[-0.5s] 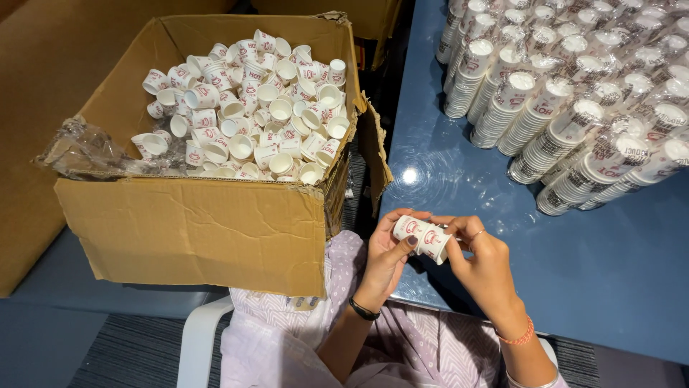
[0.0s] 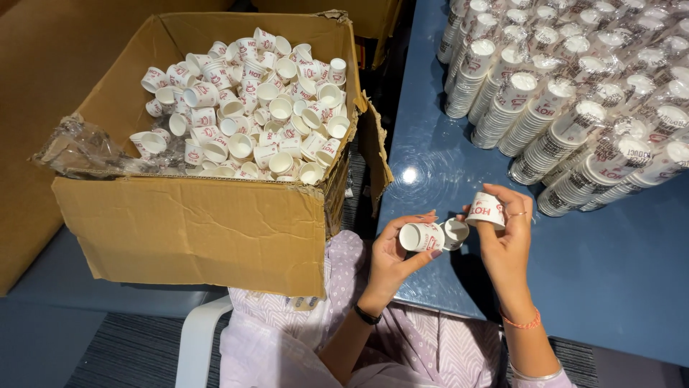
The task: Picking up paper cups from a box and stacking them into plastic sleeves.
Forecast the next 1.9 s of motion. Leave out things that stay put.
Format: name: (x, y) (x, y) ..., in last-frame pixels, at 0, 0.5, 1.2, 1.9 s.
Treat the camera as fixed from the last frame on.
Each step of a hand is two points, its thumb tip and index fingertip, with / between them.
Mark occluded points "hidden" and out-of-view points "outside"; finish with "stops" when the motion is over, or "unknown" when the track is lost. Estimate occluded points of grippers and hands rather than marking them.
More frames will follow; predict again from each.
white paper cup with red print: (487, 209) (464, 210) (457, 226) (440, 233)
left hand: (434, 253)/(423, 220) (435, 252)/(428, 221) (424, 241)/(416, 213) (436, 249)/(428, 212)
right hand: (482, 214)/(482, 190) (449, 218)/(466, 189) (434, 243)/(452, 199) (432, 256)/(455, 222)

